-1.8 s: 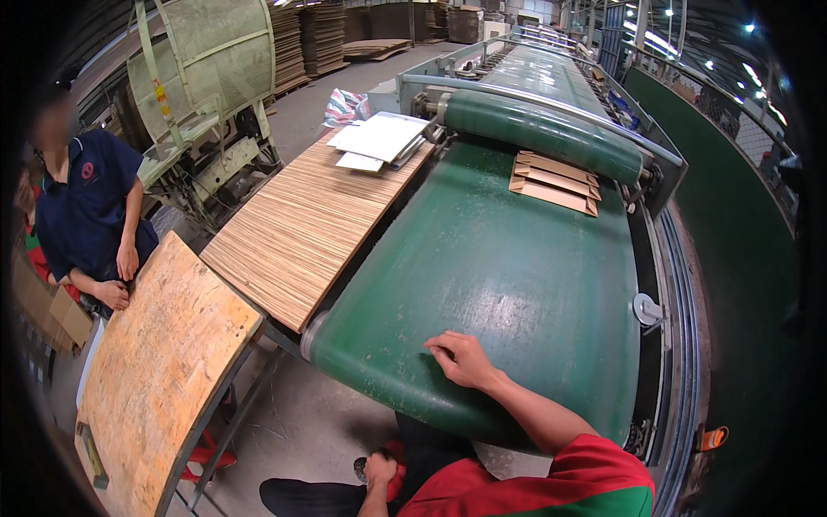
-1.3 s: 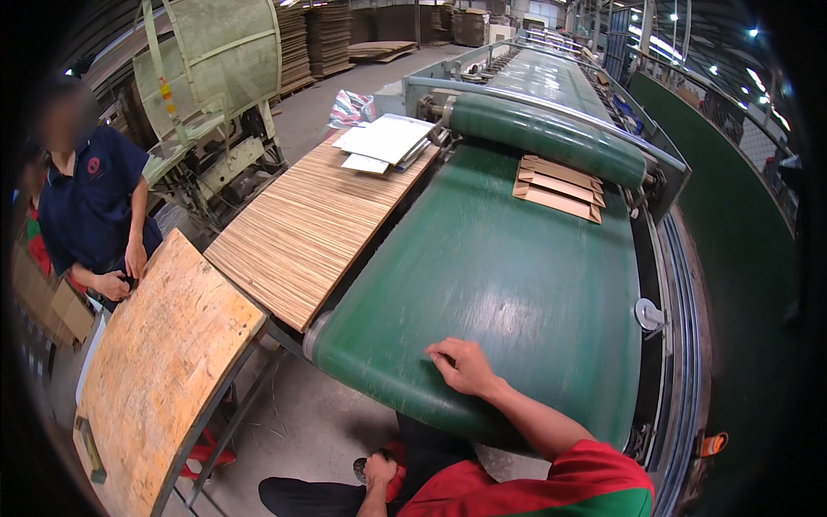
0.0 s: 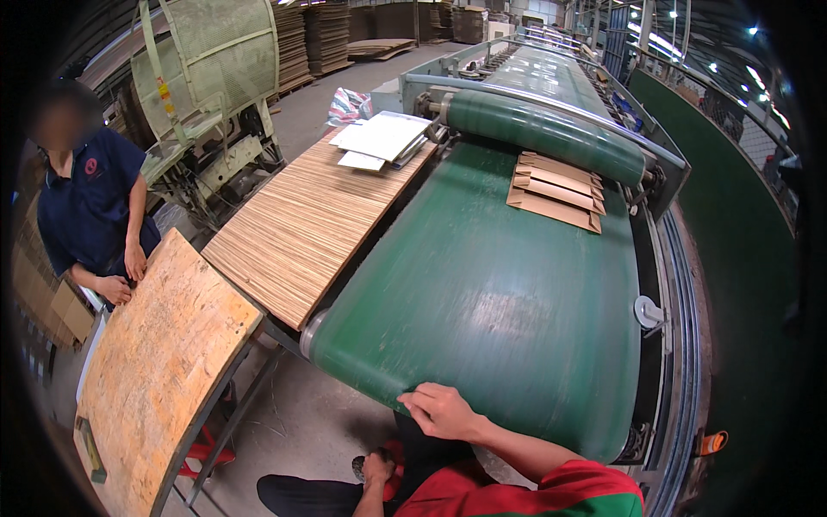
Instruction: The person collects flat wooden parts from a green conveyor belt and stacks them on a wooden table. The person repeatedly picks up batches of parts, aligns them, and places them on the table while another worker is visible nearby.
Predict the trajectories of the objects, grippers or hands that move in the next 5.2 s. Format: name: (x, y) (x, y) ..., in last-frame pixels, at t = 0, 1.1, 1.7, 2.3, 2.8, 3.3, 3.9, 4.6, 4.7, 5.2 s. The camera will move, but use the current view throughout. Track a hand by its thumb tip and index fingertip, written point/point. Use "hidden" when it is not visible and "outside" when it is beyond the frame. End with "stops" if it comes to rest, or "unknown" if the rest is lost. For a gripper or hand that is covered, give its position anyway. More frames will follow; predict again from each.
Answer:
right hand: (410, 408)/(403, 402) (488, 368)/(494, 346) (485, 380)/(489, 359) (470, 400)/(476, 382) (408, 381)/(420, 381) (407, 390)/(422, 389) (438, 378)/(441, 350) (425, 404)/(428, 374) (424, 406)/(426, 376) unknown

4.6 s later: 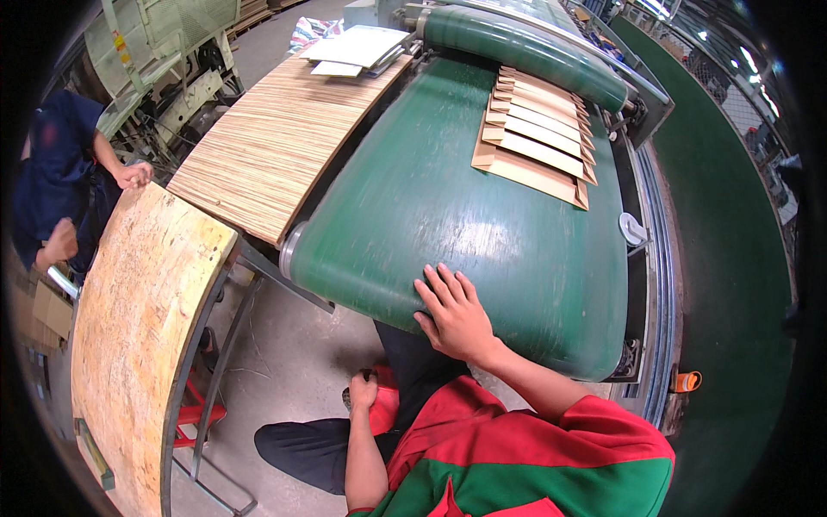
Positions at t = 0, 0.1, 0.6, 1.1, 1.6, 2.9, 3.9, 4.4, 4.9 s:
bundle of folded cardboard boxes: (535, 154) (535, 154) (535, 154) (535, 154) (539, 166) (546, 115) (545, 139) (541, 129) (539, 136)

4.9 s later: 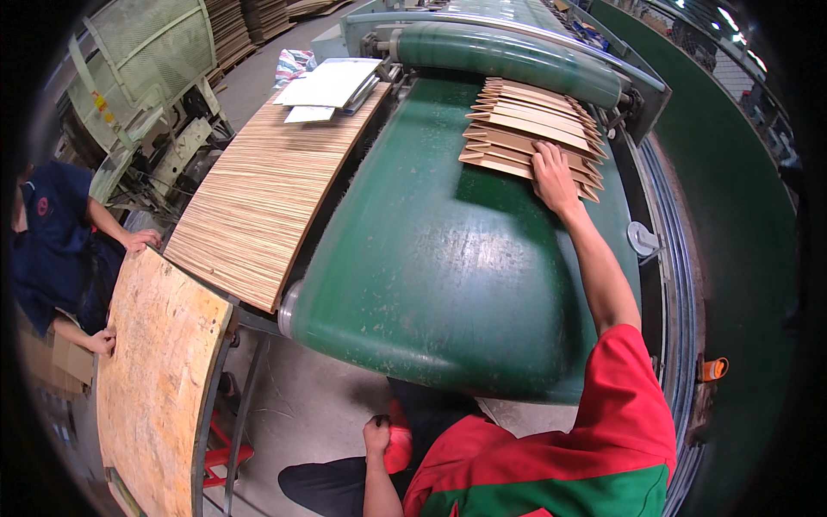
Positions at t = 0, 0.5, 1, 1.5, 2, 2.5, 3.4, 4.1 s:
bundle of folded cardboard boxes: (530, 159) (526, 184) (535, 177) (532, 170) (527, 217) (521, 244) (451, 260) (169, 360)
left hand: (385, 416)/(386, 415) (365, 418)/(366, 417) (354, 356)/(356, 351) (456, 344)/(457, 340) (449, 281)/(424, 242) (461, 269)/(449, 227) (350, 322)/(310, 256) (156, 455)/(147, 421)
right hand: (535, 170)/(535, 157) (528, 198)/(529, 189) (536, 188)/(534, 168) (533, 192)/(531, 154) (536, 247)/(534, 231) (536, 259)/(530, 194) (571, 240)/(569, 179) (219, 327)/(171, 318)

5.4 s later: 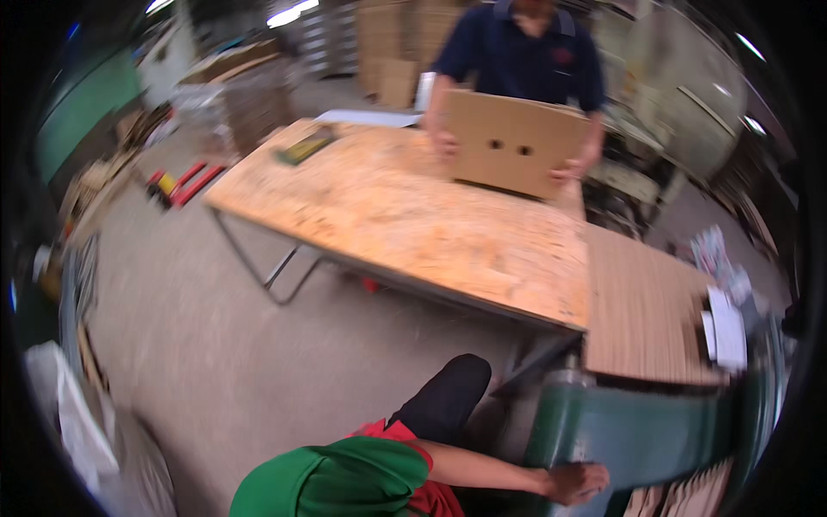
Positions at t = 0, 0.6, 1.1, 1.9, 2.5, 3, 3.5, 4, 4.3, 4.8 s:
bundle of folded cardboard boxes: (672, 499) hidden hidden outside outside outside outside outside outside outside
left hand: (586, 496)/(596, 490) (585, 493)/(586, 487) (564, 495)/(574, 492) (537, 493)/(543, 492) outside (541, 515)/(546, 516) outside outside outside/(590, 509) outside/(627, 475)

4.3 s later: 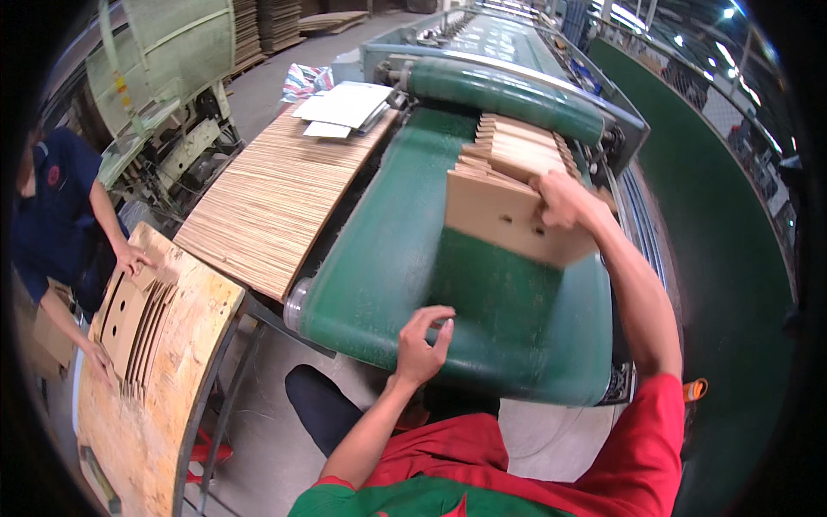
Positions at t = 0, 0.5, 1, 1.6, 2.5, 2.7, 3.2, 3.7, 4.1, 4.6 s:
bundle of folded cardboard boxes: (519, 217) (465, 325) (86, 289) (59, 268) (114, 306) (106, 305) (118, 316) stops
thick bundle of folded cardboard boxes: (523, 149) (523, 149) (523, 149) (523, 149) (523, 149) (503, 296) (506, 273) (521, 236) (526, 230) (532, 195)
left hand: (452, 321)/(445, 305) (431, 342)/(398, 282) (118, 383)/(47, 356) (118, 374)/(76, 348) (111, 351)/(94, 334) (114, 349)/(89, 332) (358, 347)/(350, 305) (427, 347)/(427, 323) (447, 332)/(452, 318) (494, 176)/(497, 168)
right hand: (546, 217)/(542, 200) (511, 326)/(506, 281) (96, 274)/(106, 257) (72, 272)/(78, 245) (447, 372)/(449, 327) (503, 351)/(506, 309) (515, 293)/(518, 266) (534, 249)/(536, 234) (542, 247)/(543, 230) (544, 214)/(543, 159)

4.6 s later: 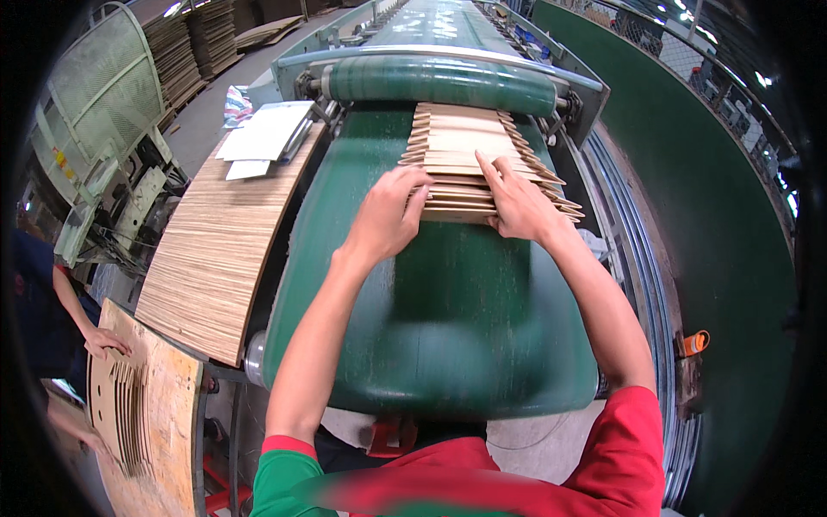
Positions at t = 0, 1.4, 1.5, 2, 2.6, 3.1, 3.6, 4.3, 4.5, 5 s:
thick bundle of folded cardboard boxes: (481, 194) (486, 222) (486, 221) (498, 231) (502, 336) (470, 293) (482, 304) (469, 334) (447, 341) (440, 373)
small bunch of folded cardboard boxes: hidden (470, 176) (470, 176) (480, 170) (511, 248) (492, 207) (468, 239) (452, 286) (452, 254) (446, 292)
left hand: (422, 194)/(425, 182) (439, 183)/(446, 171) (439, 181)/(445, 170) (435, 171)/(462, 146) (431, 266)/(442, 250) (438, 232)/(430, 218) (491, 253)/(457, 236) (489, 293)/(474, 305) (388, 239)/(420, 208) (371, 399)/(307, 279)
right hand: (496, 217)/(485, 154) (484, 240)/(484, 219) (484, 239)/(484, 219) (480, 260)/(483, 234) (500, 343)/(500, 326) (507, 301)/(495, 224) (506, 348)/(502, 290) (497, 373)/(493, 271) (503, 365)/(494, 262) (502, 391)/(491, 286)

